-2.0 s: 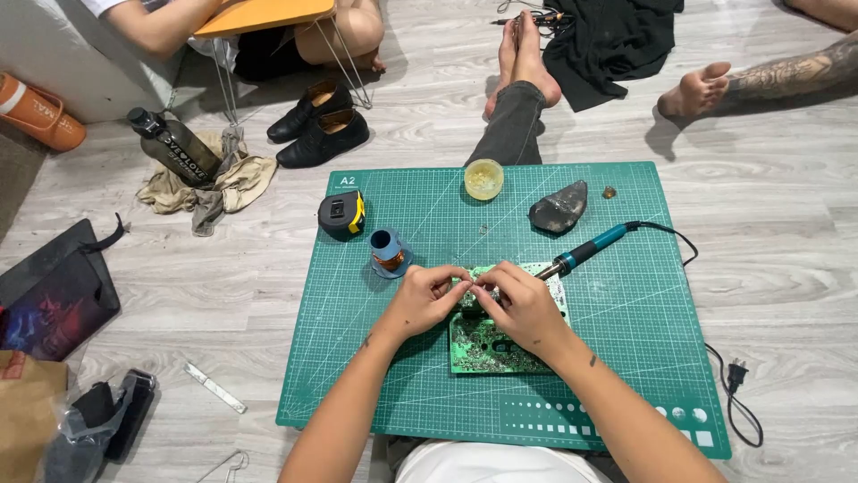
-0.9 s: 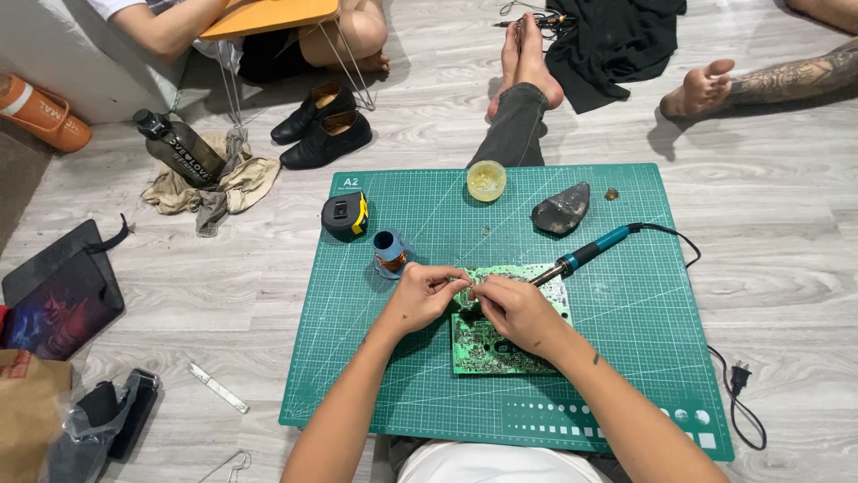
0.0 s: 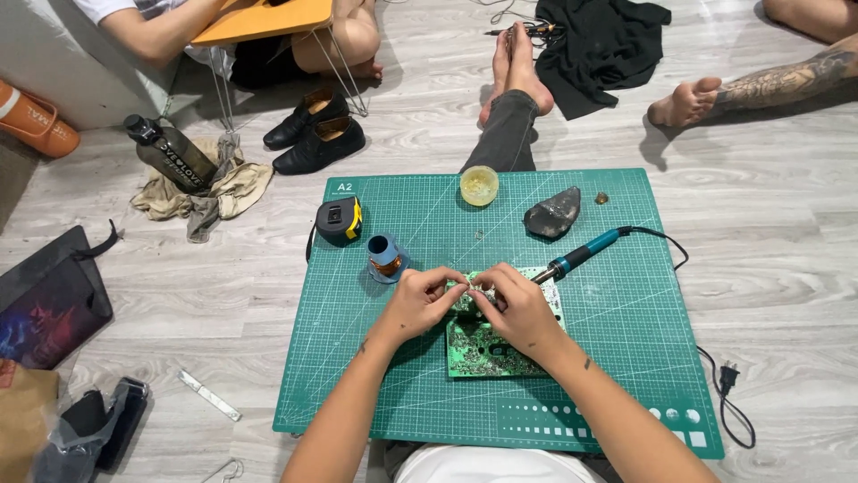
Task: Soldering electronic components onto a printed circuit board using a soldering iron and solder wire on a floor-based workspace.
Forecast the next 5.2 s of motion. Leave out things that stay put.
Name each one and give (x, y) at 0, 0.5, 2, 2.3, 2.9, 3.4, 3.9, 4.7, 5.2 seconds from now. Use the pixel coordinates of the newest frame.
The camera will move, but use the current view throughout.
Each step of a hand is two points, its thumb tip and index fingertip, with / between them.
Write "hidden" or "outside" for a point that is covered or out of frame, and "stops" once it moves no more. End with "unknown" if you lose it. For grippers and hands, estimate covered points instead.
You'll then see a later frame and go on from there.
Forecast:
thin solder wire: (469, 284) (473, 287) (466, 270) (466, 270) (467, 282) (471, 284) (470, 282) (464, 273) (464, 262)
left hand: (460, 288)/(465, 285) (460, 290)/(466, 291) (449, 268)/(453, 268) (450, 268)/(454, 268) (466, 291)/(466, 292) (471, 294)/(473, 294) (468, 289)/(468, 289) (461, 282)/(465, 276) (439, 260)/(441, 260)
right hand: (473, 291)/(474, 285) (479, 293)/(481, 292) (476, 293)/(476, 268) (481, 286)/(478, 267) (478, 293)/(463, 273) (480, 300)/(464, 275) (481, 302)/(465, 275) (480, 303)/(463, 272) (496, 288)/(484, 254)

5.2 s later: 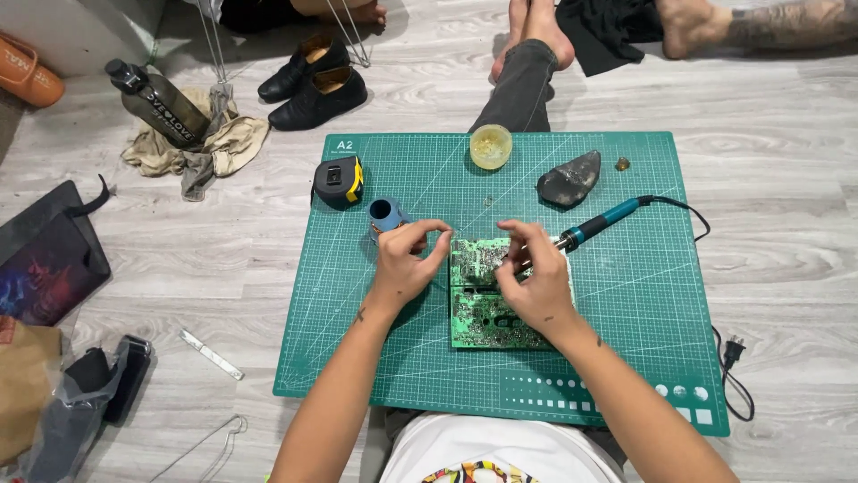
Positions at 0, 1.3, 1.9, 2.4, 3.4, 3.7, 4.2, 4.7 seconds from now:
thin solder wire: (475, 231) (464, 248) (455, 255) (462, 245) (462, 261) (463, 266) stops
left hand: (448, 229)/(450, 229) (450, 245)/(454, 246) (447, 238)/(451, 237) (453, 244)/(457, 242) (459, 259)/(460, 254) (460, 263)/(459, 258) (464, 272)/(462, 259) (468, 271)/(473, 246)
right hand: (508, 259)/(497, 223) (484, 256)/(477, 253) (470, 271)/(460, 271) (476, 259)/(467, 250) (465, 265)/(463, 262) (466, 271)/(461, 266) (464, 280)/(461, 271) (470, 280)/(468, 277)

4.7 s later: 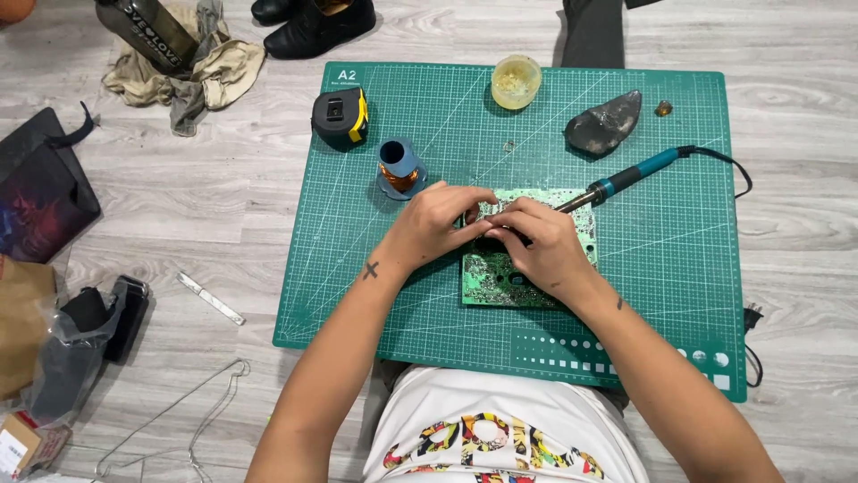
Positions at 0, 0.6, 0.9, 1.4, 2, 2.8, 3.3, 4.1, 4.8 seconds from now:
thin solder wire: (489, 219) (509, 216) (505, 217) (505, 211) (505, 210) (504, 212) (504, 213) (505, 206) (498, 204)
left hand: (491, 220)/(500, 192) (513, 221)/(514, 204) (504, 216)/(504, 208) (505, 210)/(495, 208) (506, 210)/(499, 204) (496, 213)/(504, 204) (498, 215)/(502, 208) (497, 201)/(500, 201) (484, 193)/(487, 197)
right hand: (493, 229)/(491, 226) (514, 221)/(505, 216) (509, 222)/(505, 216) (512, 221)/(507, 206) (512, 219)/(505, 205) (513, 218)/(510, 208) (510, 219)/(508, 208) (521, 219)/(508, 188) (507, 221)/(499, 184)

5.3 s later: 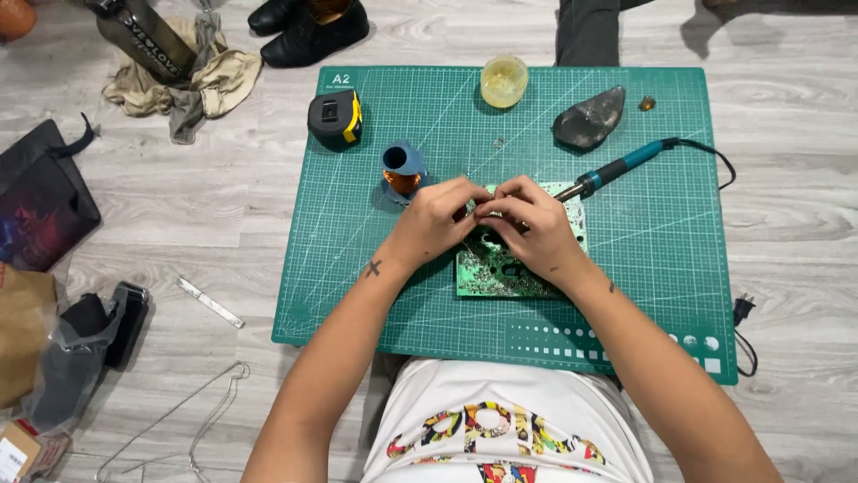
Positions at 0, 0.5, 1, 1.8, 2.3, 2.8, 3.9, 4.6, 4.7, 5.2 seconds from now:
thin solder wire: (479, 211) (492, 200) (492, 201) (491, 205) (491, 195) (490, 201) (492, 215) (493, 209) (494, 204) (493, 192)
left hand: (483, 208)/(489, 197) (486, 200)/(492, 191) (479, 189)/(483, 192) (487, 192)/(493, 196) (481, 193)/(481, 191) (480, 197)/(482, 194) (476, 219)/(486, 216) (483, 220)/(488, 219) (478, 206)/(487, 197) (471, 200)/(489, 182)
right hand: (485, 214)/(483, 211) (500, 198)/(498, 199) (507, 205)/(504, 207) (494, 209)/(483, 210) (500, 202)/(495, 198) (498, 208)/(494, 204) (498, 209)/(494, 213) (506, 201)/(501, 202) (506, 203)/(503, 202) (505, 202)/(500, 188)

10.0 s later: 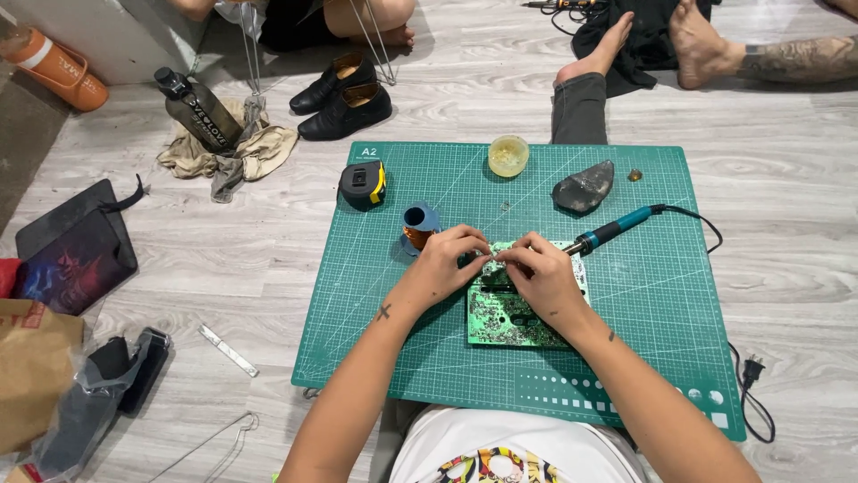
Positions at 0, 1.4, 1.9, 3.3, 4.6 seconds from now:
thin solder wire: (492, 255) (494, 249) (492, 261) (518, 239) (529, 232)
left hand: (482, 259)/(488, 254) (485, 248)/(493, 245) (484, 251)/(483, 256) (483, 235)/(485, 237) (506, 236)/(507, 238)
right hand: (509, 258)/(498, 259) (515, 249)/(495, 250) (505, 272)/(507, 282) (556, 246)/(548, 243) (546, 221)/(549, 224)

